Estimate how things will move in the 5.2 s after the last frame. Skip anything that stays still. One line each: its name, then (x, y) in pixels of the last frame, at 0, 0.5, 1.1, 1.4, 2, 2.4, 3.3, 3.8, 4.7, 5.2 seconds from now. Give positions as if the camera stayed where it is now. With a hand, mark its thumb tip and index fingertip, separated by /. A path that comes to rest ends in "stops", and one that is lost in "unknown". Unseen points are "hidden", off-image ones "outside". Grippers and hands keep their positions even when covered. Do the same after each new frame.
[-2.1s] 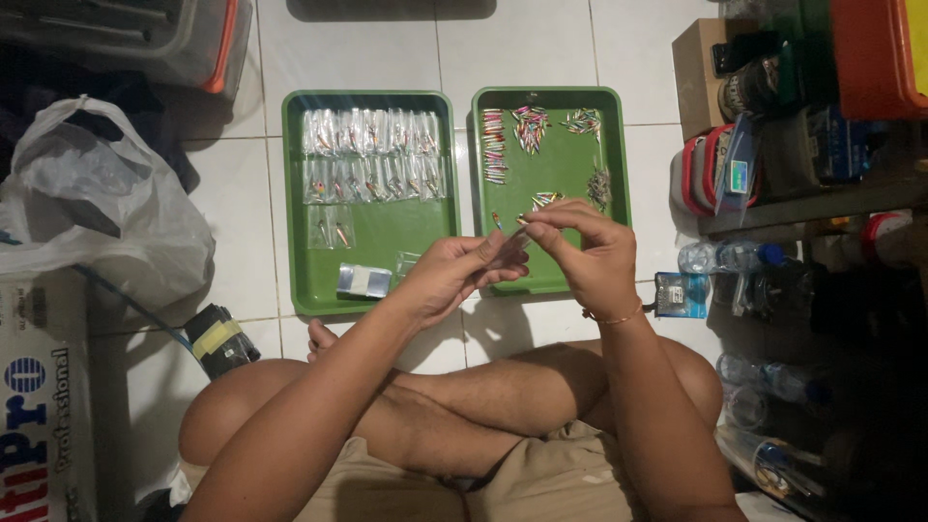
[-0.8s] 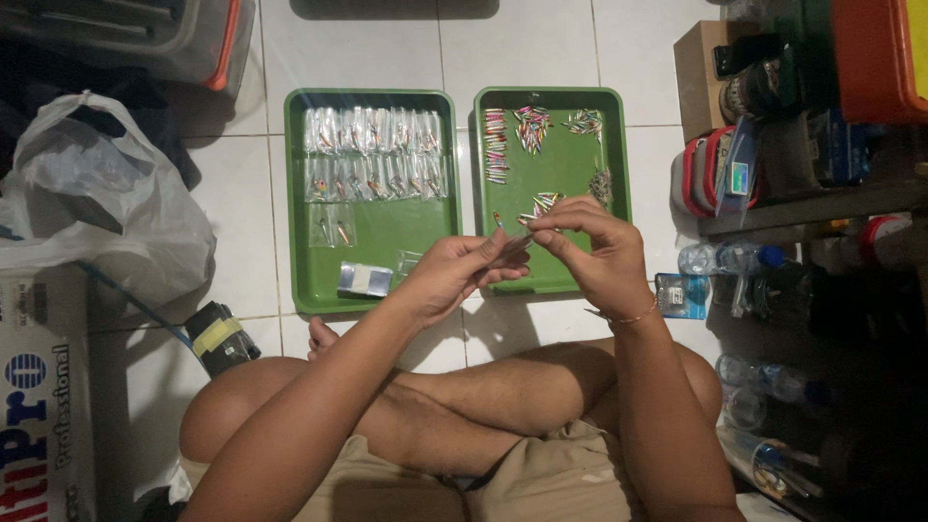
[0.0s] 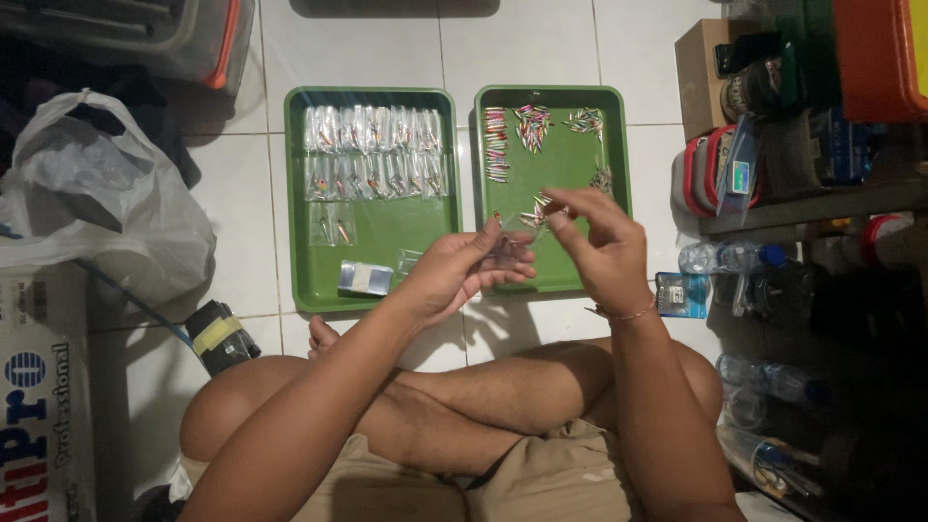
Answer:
small clear plastic bag: (509, 249) (512, 237) (421, 207) (371, 227) (363, 227) stops
small fishing lure: (506, 254) (510, 241) (420, 211) (397, 219) (362, 230) stops
banded stack of small plastic bags: (365, 278) (365, 278) (365, 278) (365, 278) (365, 278) (365, 278) (489, 284) hidden hidden (611, 282)
small clear plastic bag: hidden hidden hidden hidden hidden hidden (663, 215) (635, 213) (489, 245) (494, 257)
left hand: (496, 221)/(529, 245) (497, 229)/(505, 230) (281, 147)/(298, 141) (151, 142)/(168, 132) (199, 139)/(214, 128) (377, 260)/(378, 252) (488, 298)/(484, 268) (599, 265)/(593, 265) (477, 246)/(458, 237) (503, 248)/(498, 254)
right hand: (550, 217)/(542, 192) (527, 221)/(531, 216) (421, 198)/(422, 189) (369, 221)/(371, 219) (417, 264)/(413, 255) (438, 264)/(429, 254) (662, 216)/(661, 204) (656, 210)/(650, 200) (515, 244)/(499, 218) (510, 235)/(504, 223)

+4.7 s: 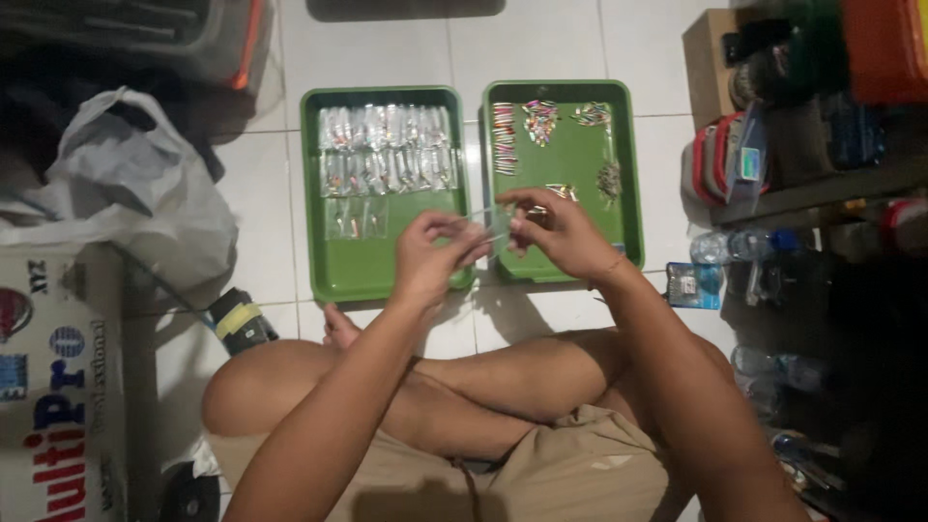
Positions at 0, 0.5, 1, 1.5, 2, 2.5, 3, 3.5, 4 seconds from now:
small clear plastic bag: (489, 226) (492, 236) (491, 224) (498, 226) (440, 202) (455, 211) (480, 221) (481, 212) (492, 234)
left hand: (476, 227)/(460, 220) (499, 224)/(496, 233) (488, 203)/(486, 204) (495, 224)/(483, 216) (450, 194)/(457, 183) (461, 196)/(469, 208) (478, 210)/(487, 204) (474, 206)/(488, 193) (485, 214)/(513, 243)
right hand: (513, 225)/(498, 200) (508, 215)/(501, 204) (501, 216)/(504, 187) (515, 214)/(510, 189) (597, 226)/(595, 206) (540, 260)/(537, 253) (485, 217)/(482, 201) (486, 208)/(479, 210) (499, 227)/(498, 229)

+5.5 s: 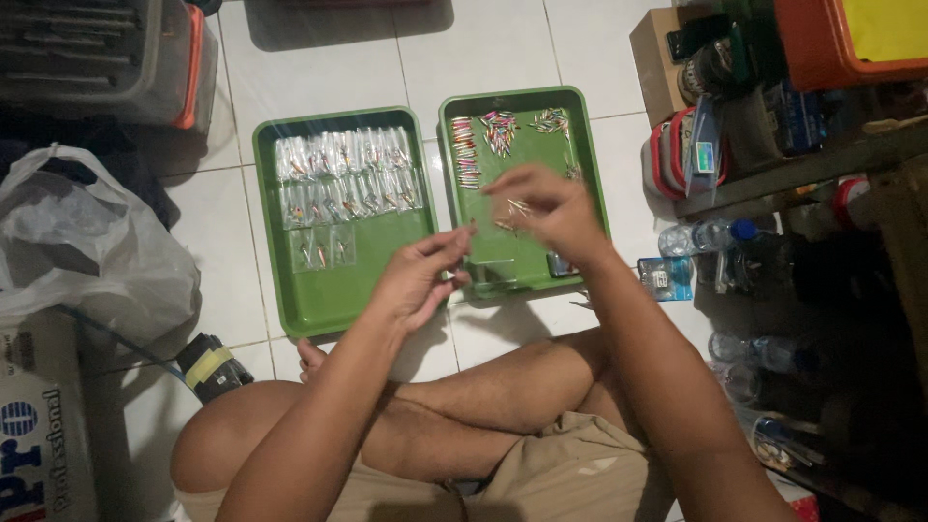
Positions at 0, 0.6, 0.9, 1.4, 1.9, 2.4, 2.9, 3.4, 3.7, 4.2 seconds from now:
small clear plastic bag: (465, 239) (436, 220) (434, 219) (432, 219) (442, 219) (455, 230) (459, 228) (459, 232) (460, 234) (439, 232)
small fishing lure: hidden hidden (494, 223) (511, 196) (507, 193) (500, 194) (484, 210) (479, 218) stops
left hand: (462, 238)/(468, 235) (429, 217)/(436, 210) (424, 212)/(437, 209) (422, 213)/(435, 209) (427, 214)/(445, 217) (447, 226)/(462, 219) (449, 231)/(458, 216) (455, 233)/(466, 221) (458, 234)/(468, 222) (435, 219)/(439, 216)
right hand: (492, 221)/(491, 205) (497, 239)/(499, 230) (494, 238)/(494, 231) (518, 190)/(528, 190) (510, 186)/(511, 159) (502, 197)/(499, 180) (492, 212)/(489, 197) (493, 216)/(486, 210) stops

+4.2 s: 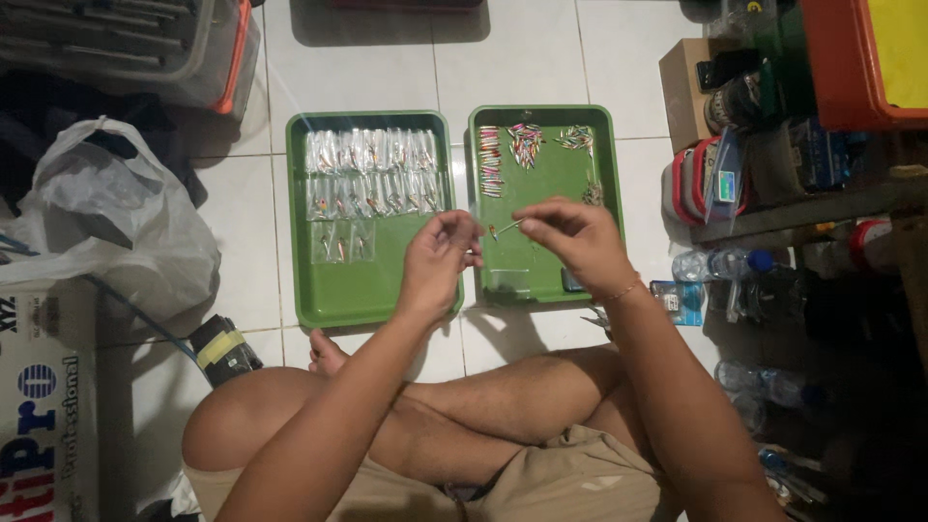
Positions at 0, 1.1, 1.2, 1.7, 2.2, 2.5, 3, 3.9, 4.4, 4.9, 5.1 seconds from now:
small clear plastic bag: (467, 235) (478, 233) (478, 234) (478, 229) (479, 236) (483, 235) (489, 232) (480, 234) (482, 235) stops
small fishing lure: (506, 228) (497, 222) (504, 219) (527, 210) (531, 210) (528, 216) (521, 220) (530, 215) (522, 220) (505, 225) (501, 226)
left hand: (465, 222)/(468, 220) (487, 236)/(474, 226) (488, 238)/(477, 228) (471, 231)/(478, 226) (466, 223)/(494, 225) (468, 227)/(492, 222) (470, 227)/(492, 223) (471, 229)/(483, 221) (478, 232)/(490, 223) stops
right hand: (521, 229)/(518, 214) (498, 237)/(495, 211) (497, 241)/(497, 216) (536, 209)/(536, 195) (543, 211)/(539, 200) (533, 215)/(532, 206) (530, 219)/(531, 209) (537, 218)/(530, 208) (534, 224)/(526, 211) (517, 224)/(513, 214) (520, 224)/(510, 218)

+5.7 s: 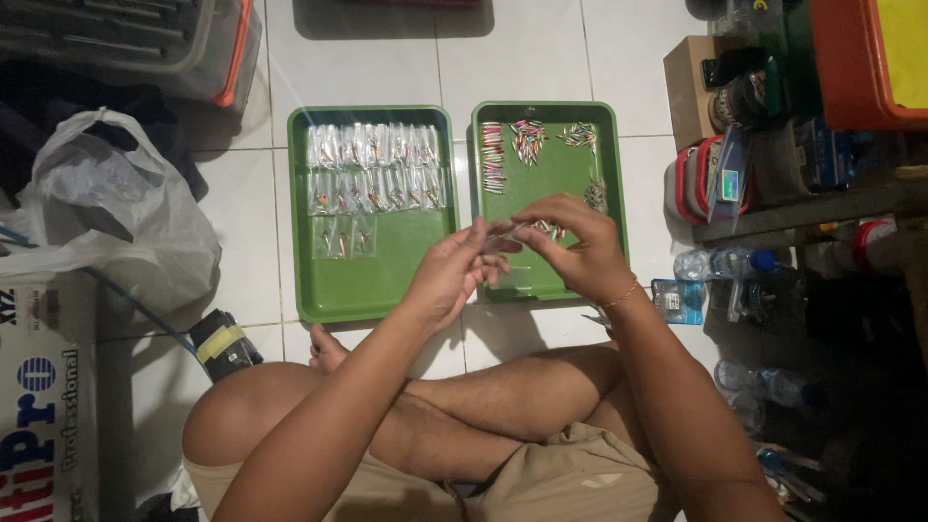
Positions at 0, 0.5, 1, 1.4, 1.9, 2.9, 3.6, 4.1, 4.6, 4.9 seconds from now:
small clear plastic bag: (496, 236) (501, 241) (487, 234) (399, 241) (394, 240) (384, 236) stops
small fishing lure: (497, 232) (501, 251) (489, 240) (397, 246) (392, 244) (381, 240) stops
small clear plastic bag: (512, 277) (512, 277) (512, 277) hidden hidden (512, 271) (490, 248) (501, 252) (495, 241) (501, 248)
left hand: (480, 224)/(507, 227) (504, 253)/(498, 249) (497, 246)/(484, 230) (275, 171)/(277, 169) (371, 215)/(365, 230) (494, 260)/(490, 237) (488, 219)/(512, 225) (501, 240)/(505, 234) (491, 230)/(504, 217) (494, 235)/(511, 225)
right hand: (517, 233)/(515, 219) (510, 233)/(516, 209) (498, 219)/(502, 203) (400, 230)/(400, 224) (434, 233)/(435, 226) (531, 252)/(513, 254) (494, 234)/(494, 230) (508, 233)/(504, 219) (506, 221)/(498, 216) (510, 228)/(512, 225)

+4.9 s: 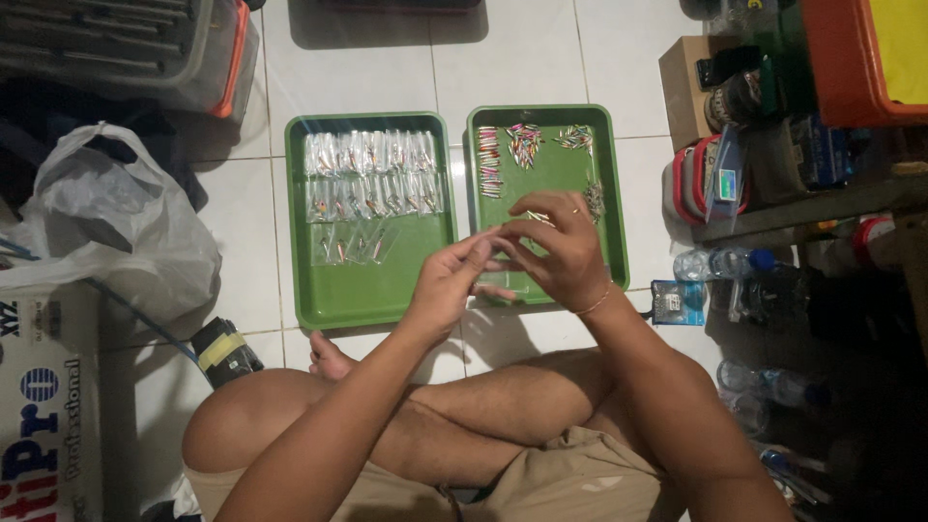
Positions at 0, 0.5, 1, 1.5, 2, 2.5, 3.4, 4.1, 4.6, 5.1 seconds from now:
small clear plastic bag: (494, 252) (487, 265) (496, 241) (451, 206) (453, 203) (467, 223) (494, 242) (494, 239) (484, 239) (495, 235)
small fishing lure: hidden hidden hidden (528, 225) (531, 186) (518, 210) (529, 216) (504, 213) (521, 208) (508, 219)
left hand: (486, 240)/(504, 229) (490, 249)/(506, 267) (505, 232)/(504, 224) (441, 204)/(448, 200) (443, 203)/(452, 202) (462, 211)/(474, 216) (495, 239)/(507, 236) (496, 237)/(500, 229) (477, 225)/(486, 225) (482, 224)/(492, 231)
right hand: (500, 234)/(502, 231) (491, 271)/(495, 267) (506, 246)/(506, 238) (532, 229)/(538, 229) (533, 192)/(534, 184) (526, 202)/(525, 194) (537, 207)/(538, 205) (506, 223)/(507, 205) (534, 207)/(535, 196) (518, 215)/(516, 206)

